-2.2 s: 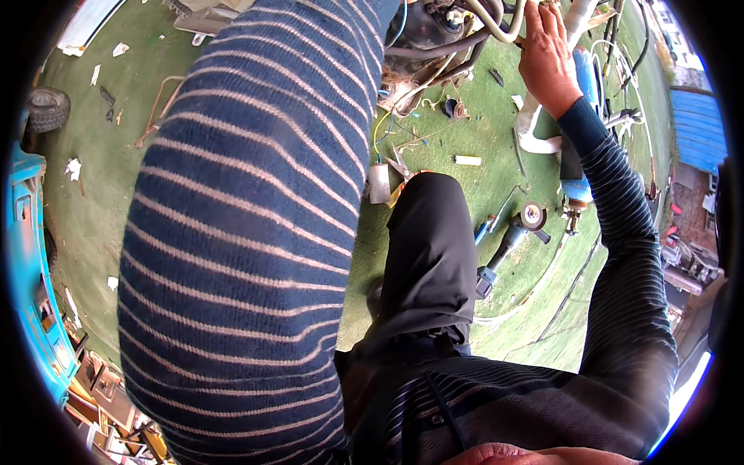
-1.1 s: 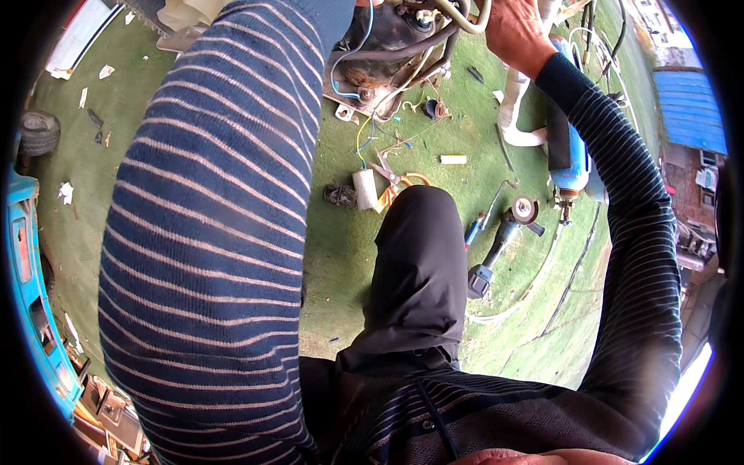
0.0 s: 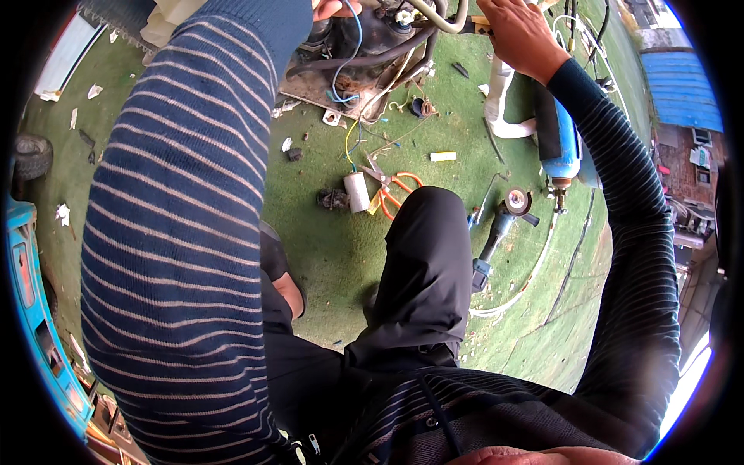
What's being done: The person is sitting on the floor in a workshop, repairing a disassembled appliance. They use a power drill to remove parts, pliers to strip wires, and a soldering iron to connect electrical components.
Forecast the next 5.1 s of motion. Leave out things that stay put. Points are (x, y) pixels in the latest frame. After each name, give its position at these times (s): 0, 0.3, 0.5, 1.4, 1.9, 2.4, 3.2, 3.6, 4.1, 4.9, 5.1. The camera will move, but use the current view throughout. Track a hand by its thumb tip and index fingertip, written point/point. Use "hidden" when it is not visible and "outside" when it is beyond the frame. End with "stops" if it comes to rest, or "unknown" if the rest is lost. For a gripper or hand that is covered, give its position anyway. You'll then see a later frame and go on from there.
yellow-handled pliers: (481, 23) (488, 60) (488, 67) hidden hidden (428, 170) stops
copper pipe assembly with valve: (424, 14) (409, 2) outside outside (387, 14) (372, 26) (374, 38) (366, 29) (385, 15) (384, 23) (393, 21)
left hand: outside outside outside outside outside/(354, 4) outside/(325, 21) (303, 0)/(297, 33) outside/(286, 17) outside/(264, 11) (281, 1)/(283, 28) (289, 3)/(294, 21)
right hand: (490, 22)/(482, 12) (486, 79)/(480, 83) (486, 99)/(477, 92) (472, 34)/(450, 36) (476, 37)/(448, 58) (450, 58)/(436, 79) (437, 77)/(426, 91) (420, 87)/(392, 84) (389, 75)/(393, 74) (454, 109)/(442, 113) (465, 108)/(451, 117)

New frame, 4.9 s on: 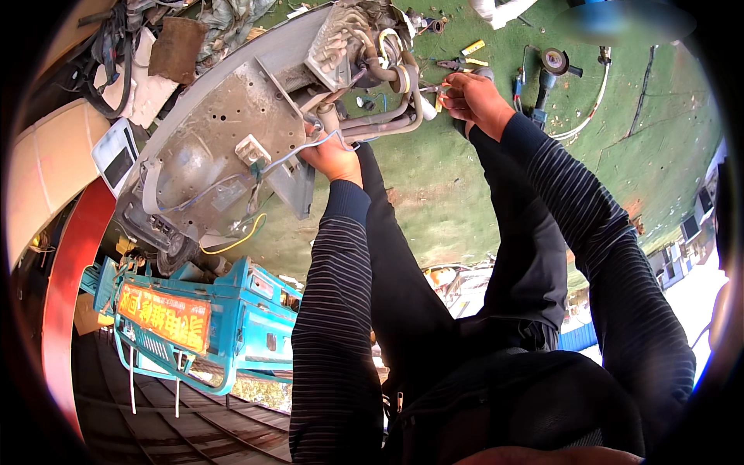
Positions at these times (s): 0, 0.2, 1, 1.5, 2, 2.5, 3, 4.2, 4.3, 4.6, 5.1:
left hand: (300, 122)/(312, 115) (306, 121)/(313, 110) (344, 234)/(352, 222) (392, 252)/(397, 246) (405, 291)/(409, 289) (401, 205)/(400, 203) (326, 137)/(329, 117) (330, 156)/(328, 140) (326, 157)/(326, 145) (334, 141)/(338, 135) (362, 129)/(361, 129)
right hand: (451, 79)/(444, 83) (456, 94)/(450, 96) (505, 231)/(501, 222) (566, 313)/(565, 303) (561, 329)/(559, 326) (510, 250)/(507, 245) (416, 131)/(412, 118) (480, 138)/(476, 131) (494, 142)/(490, 137) (500, 140)/(497, 140) (513, 142)/(511, 143)

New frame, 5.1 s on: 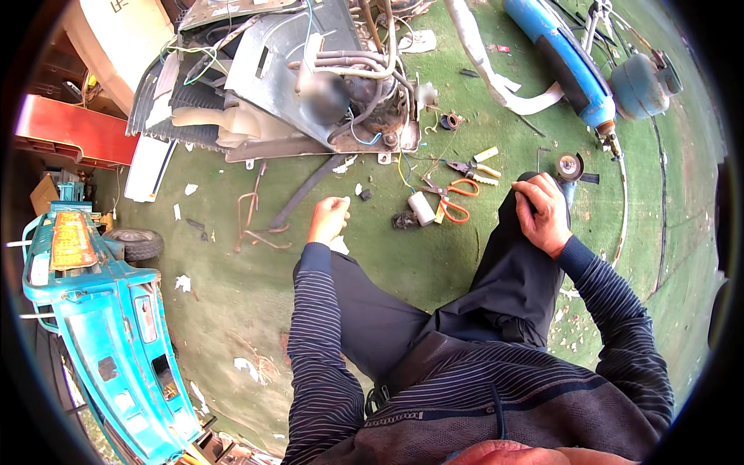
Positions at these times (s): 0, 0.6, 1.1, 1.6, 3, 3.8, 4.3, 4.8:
blue-handled gas torch: (534, 207) (534, 207) (534, 207) (532, 205) (522, 144) (480, 148) (452, 164) (447, 177)
yellow lighter: (486, 155) (486, 155) (486, 155) (486, 155) (435, 176) (456, 275) stops
yellow lighter: (441, 212) (441, 212) (441, 212) (441, 212) (441, 212) (433, 207) (426, 202) (442, 186)
left hand: (348, 199)/(347, 206) (363, 224)/(358, 226) (415, 238)/(407, 237) (447, 220)/(436, 215) (437, 188)/(430, 189) (443, 216)/(440, 218) (429, 212)/(425, 197) (443, 187)/(439, 168)
right hand: (522, 195)/(519, 187) (579, 183)/(578, 173) (548, 220)/(553, 219) (521, 223)/(532, 221) (525, 157)/(529, 148) (476, 168)/(480, 159) (435, 181)/(433, 188) (448, 193)/(451, 200)

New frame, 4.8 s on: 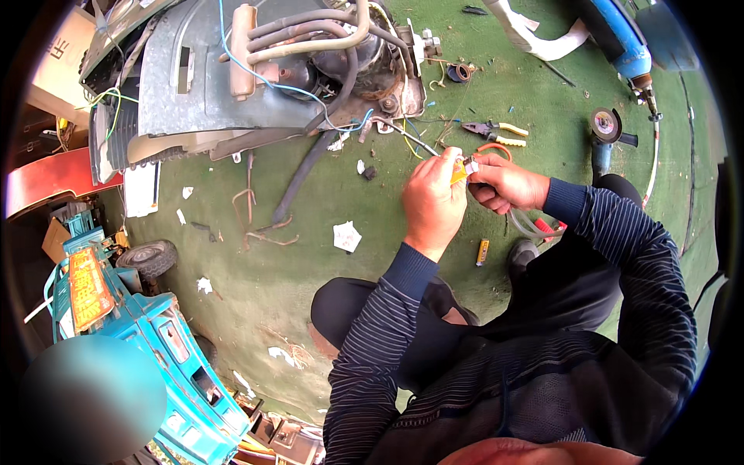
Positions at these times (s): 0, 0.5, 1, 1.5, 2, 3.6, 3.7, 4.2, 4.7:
blue-handled gas torch: (468, 166) (462, 170) (455, 182) (457, 184) (463, 191) (449, 192) (448, 186) (437, 198) (377, 182)
yellow lighter: (462, 174) (336, 153) (298, 146) hidden hidden (147, 393) (136, 348) (215, 207) (283, 168)
left hand: (463, 172)/(455, 147) (343, 156)/(351, 152) (305, 147)/(316, 147) unknown
right hand: (469, 176)/(473, 184) (451, 184)/(452, 190) (441, 195)/(441, 199) (446, 195)/(444, 195) (456, 203)/(455, 200) (438, 205)/(447, 211) (437, 205)/(445, 212) (427, 206)/(434, 213) (373, 192)/(376, 204)

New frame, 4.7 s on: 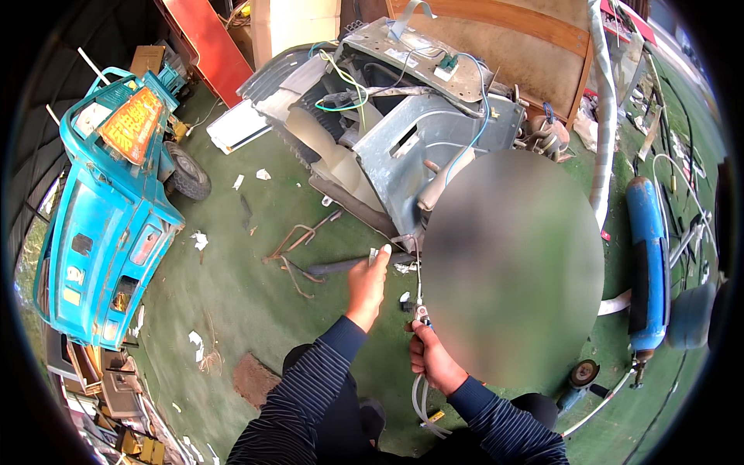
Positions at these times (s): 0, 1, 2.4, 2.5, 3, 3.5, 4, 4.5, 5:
blue-handled gas torch: (423, 321) (413, 312) (542, 310) (583, 302) (636, 309) (635, 315) (558, 336) (511, 287) (501, 288)
yellow lighter: (374, 256) (373, 318) (438, 373) (455, 385) (463, 398) stops
thin brazing rod: hidden hidden hidden hidden (467, 410) (468, 406) (477, 376) (497, 264) (534, 191)
left hand: (386, 249)/(382, 271) (383, 313)/(388, 316) (432, 375)/(427, 373) (451, 387)/(446, 382) (443, 325)/(438, 326) (460, 422)/(448, 419) (442, 412)/(443, 411) (412, 290)/(405, 286) (487, 162)/(474, 157)
right hand: (416, 326)/(410, 333) (401, 314)/(401, 325) (535, 314)/(515, 310) (586, 297)/(565, 289) (645, 306)/(629, 289) (646, 311)/(628, 295) (563, 330)/(549, 327) (503, 284)/(498, 294) (498, 288)/(492, 298)

